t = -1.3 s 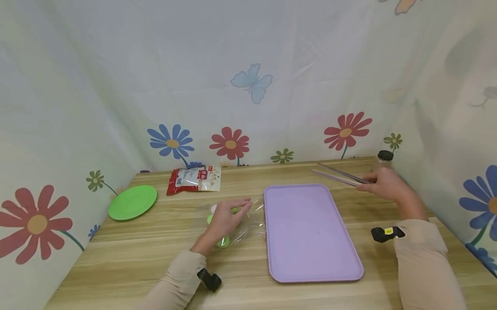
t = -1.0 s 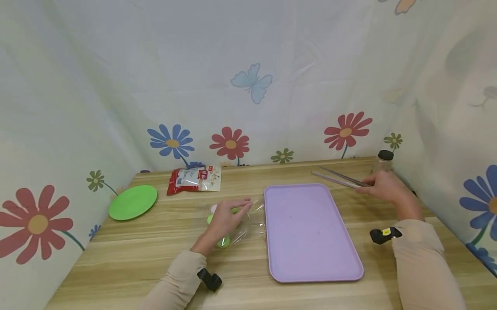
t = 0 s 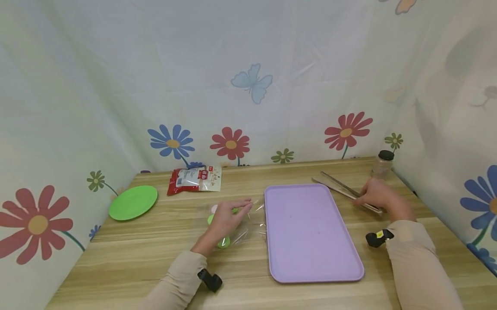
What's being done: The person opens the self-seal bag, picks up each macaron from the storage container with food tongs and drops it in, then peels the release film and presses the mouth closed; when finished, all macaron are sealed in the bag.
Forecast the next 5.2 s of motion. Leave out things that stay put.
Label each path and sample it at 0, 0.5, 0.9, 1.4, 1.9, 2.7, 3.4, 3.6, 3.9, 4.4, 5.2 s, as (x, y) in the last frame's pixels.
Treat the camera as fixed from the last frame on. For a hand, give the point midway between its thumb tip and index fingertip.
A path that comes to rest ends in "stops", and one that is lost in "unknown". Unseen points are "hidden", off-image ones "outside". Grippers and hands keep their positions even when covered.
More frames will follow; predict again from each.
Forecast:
clear self-seal bag of macarons: (230, 224) (230, 224) (230, 224) (230, 224) (230, 224) (229, 224) (227, 225) (224, 227) (219, 242) (226, 268) (226, 267)
left hand: (247, 204) (248, 204) (247, 203) (248, 203) (248, 203) (245, 200) (241, 202) (236, 204) (226, 209) (208, 235) (204, 229)
right hand: (349, 203) (349, 205) (337, 187) (272, 209) (256, 218) (250, 225) (251, 226) (253, 225) (255, 224) (258, 219) (258, 213)

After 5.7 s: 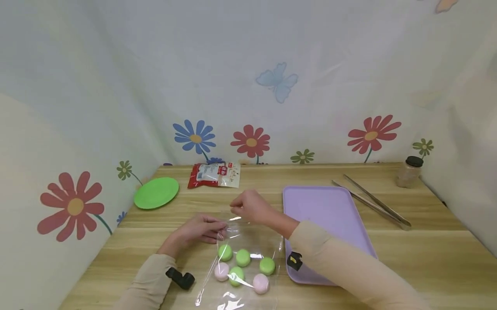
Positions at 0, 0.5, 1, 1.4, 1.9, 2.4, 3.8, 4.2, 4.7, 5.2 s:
thin release film strip: hidden hidden hidden hidden hidden hidden (278, 206) (294, 200) (325, 197) (330, 202)
right hand: (226, 207) (223, 216) (221, 209) (220, 208) (217, 213) (218, 210) (284, 182) (301, 177) (317, 177) (325, 210)

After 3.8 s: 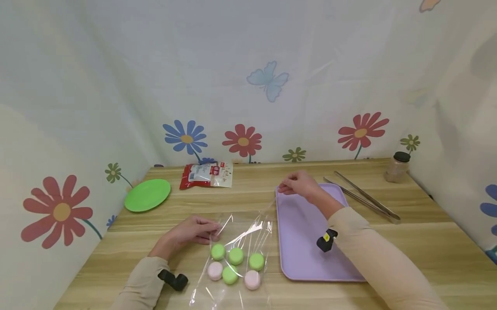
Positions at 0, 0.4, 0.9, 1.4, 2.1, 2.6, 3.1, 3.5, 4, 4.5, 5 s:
clear self-seal bag of macarons: (235, 260) (235, 259) (239, 258) (239, 257) (239, 258) (239, 257) (239, 257) (238, 256) (235, 253) (236, 253) (237, 247)
thin release film strip: (271, 205) (286, 198) (317, 194) (321, 200) (327, 208) (327, 205) stops
left hand: (216, 226) (216, 225) (216, 225) (216, 225) (216, 225) (216, 224) (215, 224) (213, 222) (210, 221) (213, 213) (208, 211)
right hand: (277, 181) (293, 176) (309, 175) (317, 207) (317, 208) (286, 209) (261, 216) (262, 214) (257, 213) (257, 211) (256, 206)

